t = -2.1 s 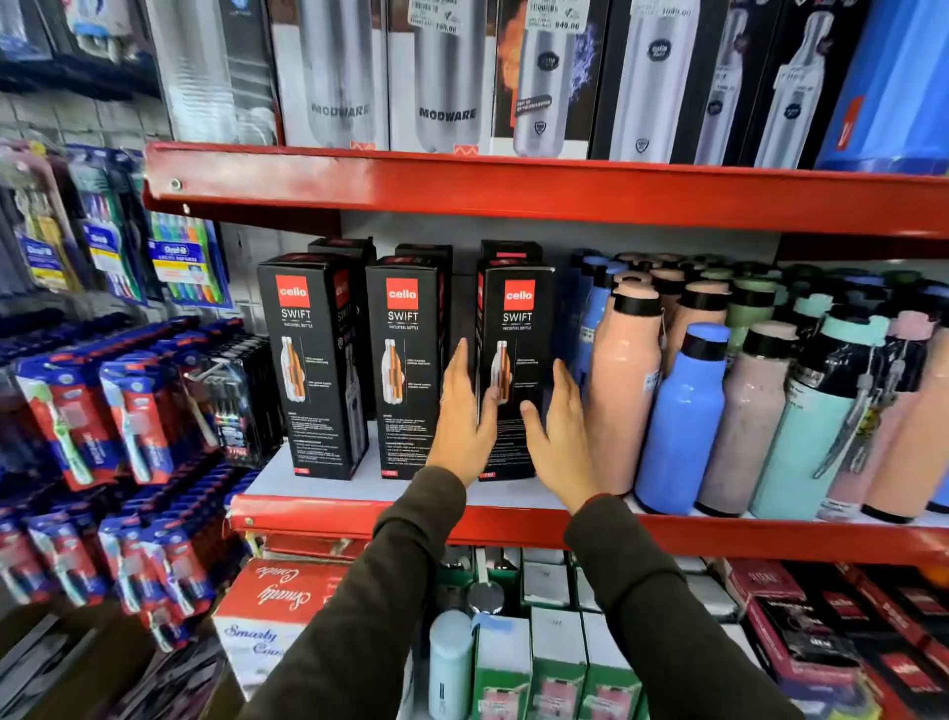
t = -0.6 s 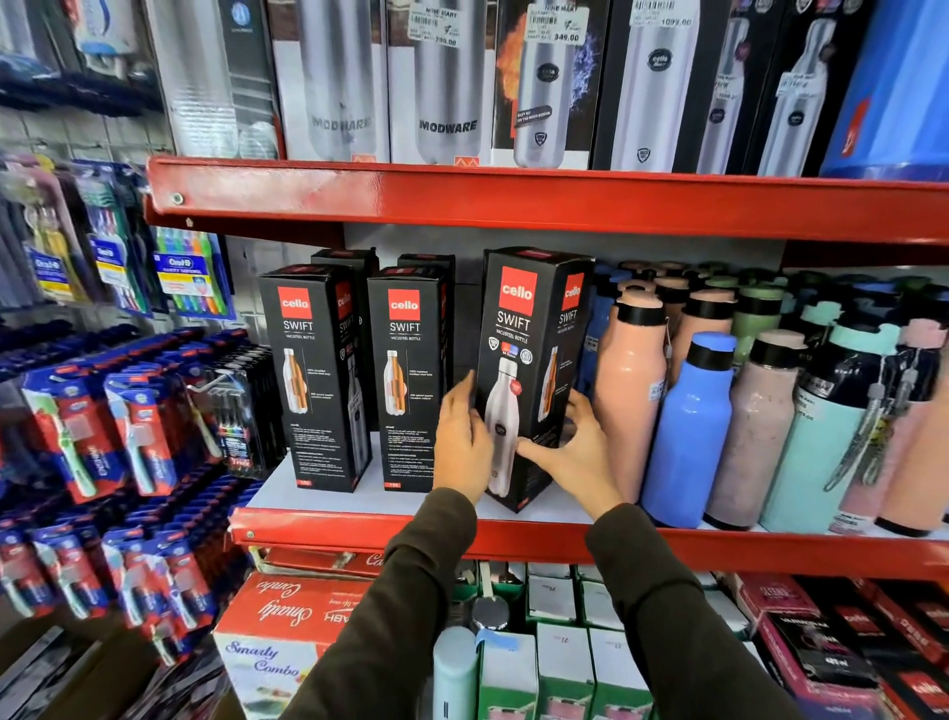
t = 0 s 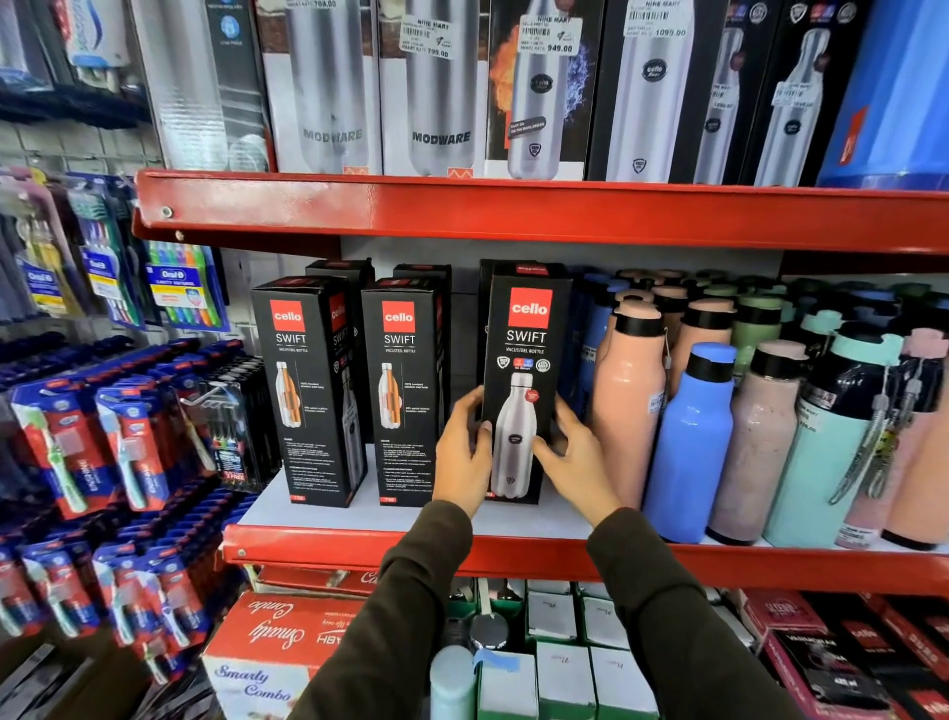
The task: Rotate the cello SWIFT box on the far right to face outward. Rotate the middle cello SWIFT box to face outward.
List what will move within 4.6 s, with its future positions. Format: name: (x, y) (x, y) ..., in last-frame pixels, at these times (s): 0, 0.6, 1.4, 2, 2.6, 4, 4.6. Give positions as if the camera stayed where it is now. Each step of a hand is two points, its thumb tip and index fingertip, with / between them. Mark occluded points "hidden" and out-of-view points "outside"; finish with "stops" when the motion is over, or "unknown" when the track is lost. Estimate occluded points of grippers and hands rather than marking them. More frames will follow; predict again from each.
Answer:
black cello SWIFT box: (406, 392) (406, 392) (406, 392) (411, 385) (427, 383) (408, 386) (404, 387)
left hand: (484, 427)/(485, 390) (482, 438)/(478, 406) (381, 426)/(365, 391) (370, 431)/(372, 413) (350, 411)/(376, 414) (375, 441)/(371, 414) (280, 423)/(261, 393)
right hand: (537, 442)/(549, 390) (532, 454)/(542, 399) (452, 437)/(460, 406) (418, 459)/(434, 424) (383, 451)/(440, 421) (419, 454)/(434, 417) (338, 445)/(347, 412)

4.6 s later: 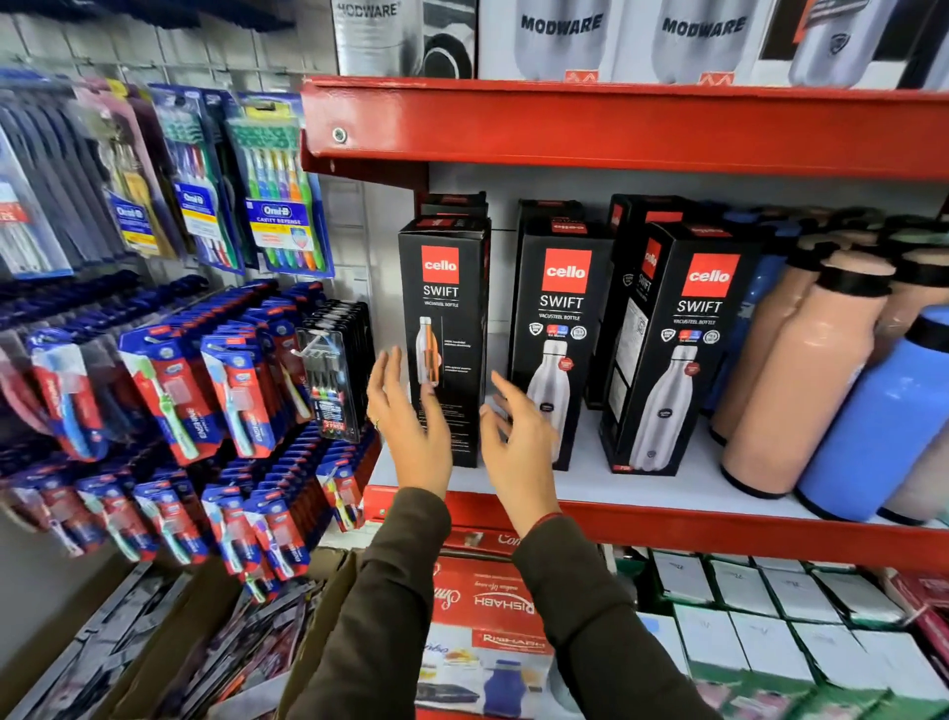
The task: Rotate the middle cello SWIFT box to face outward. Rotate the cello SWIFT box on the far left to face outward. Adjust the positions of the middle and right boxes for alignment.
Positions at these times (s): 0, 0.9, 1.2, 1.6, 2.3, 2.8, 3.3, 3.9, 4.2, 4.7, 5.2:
black cello SWIFT box: (556, 344) (556, 344) (556, 344) (556, 344) (556, 344) (556, 344) (556, 344) (556, 344) (548, 346) (555, 353) (563, 372)
black cello SWIFT box: (446, 341) (444, 328) (440, 336) (423, 339) (448, 343) (441, 355) (439, 362) (432, 363) stops
left hand: (424, 384)/(400, 351) (375, 378)/(392, 364) (379, 383)/(378, 352) (388, 390)/(398, 375) (412, 398)/(413, 377) (404, 417)/(402, 394) (398, 432)/(396, 408) (517, 416)/(512, 369) (526, 393)/(499, 361) (511, 407)/(506, 389) (518, 437)/(509, 415)
right hand: (488, 410)/(492, 373) (403, 410)/(468, 364) (418, 412)/(460, 368) (430, 410)/(471, 347) (462, 411)/(480, 365) (460, 414)/(475, 380) (461, 432)/(472, 394) (581, 407)/(602, 376) (570, 406)/(581, 379) (578, 415)/(583, 388) (595, 443)/(596, 408)

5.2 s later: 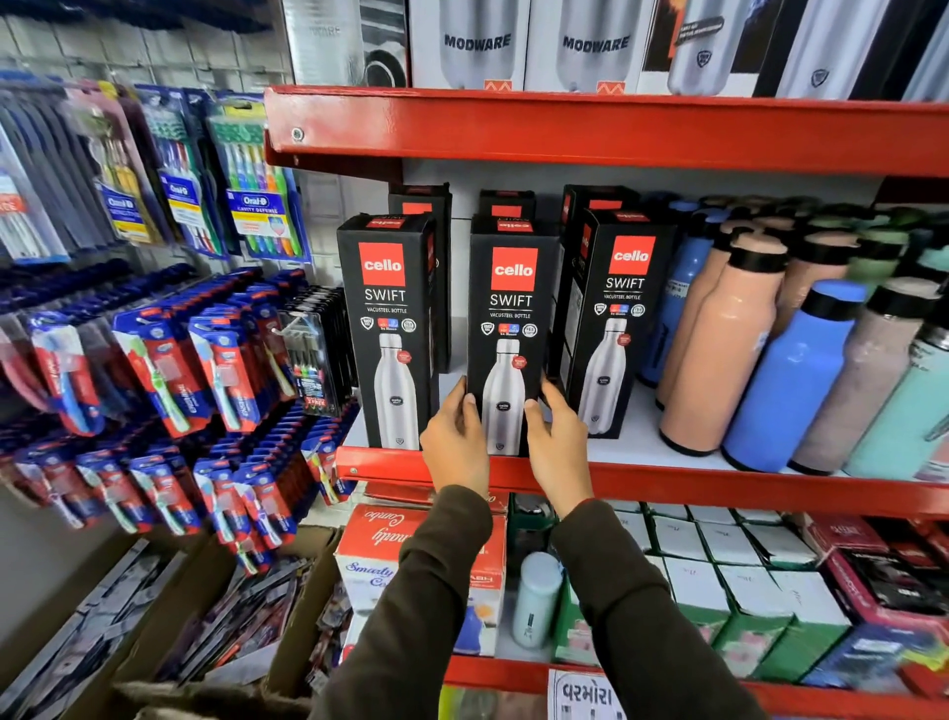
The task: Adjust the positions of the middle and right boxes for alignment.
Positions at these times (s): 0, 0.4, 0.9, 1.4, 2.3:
black cello SWIFT box: (609, 325) (609, 325) (609, 325) (605, 327) (618, 346)
left hand: (467, 398)/(461, 380) (471, 401)/(462, 380) (574, 386)/(571, 347) (579, 385)/(572, 383) (589, 415)/(583, 412)
right hand: (533, 402)/(538, 374) (534, 406)/(541, 377) (632, 383)/(644, 356) (632, 389)/(638, 373) (652, 419)/(652, 398)

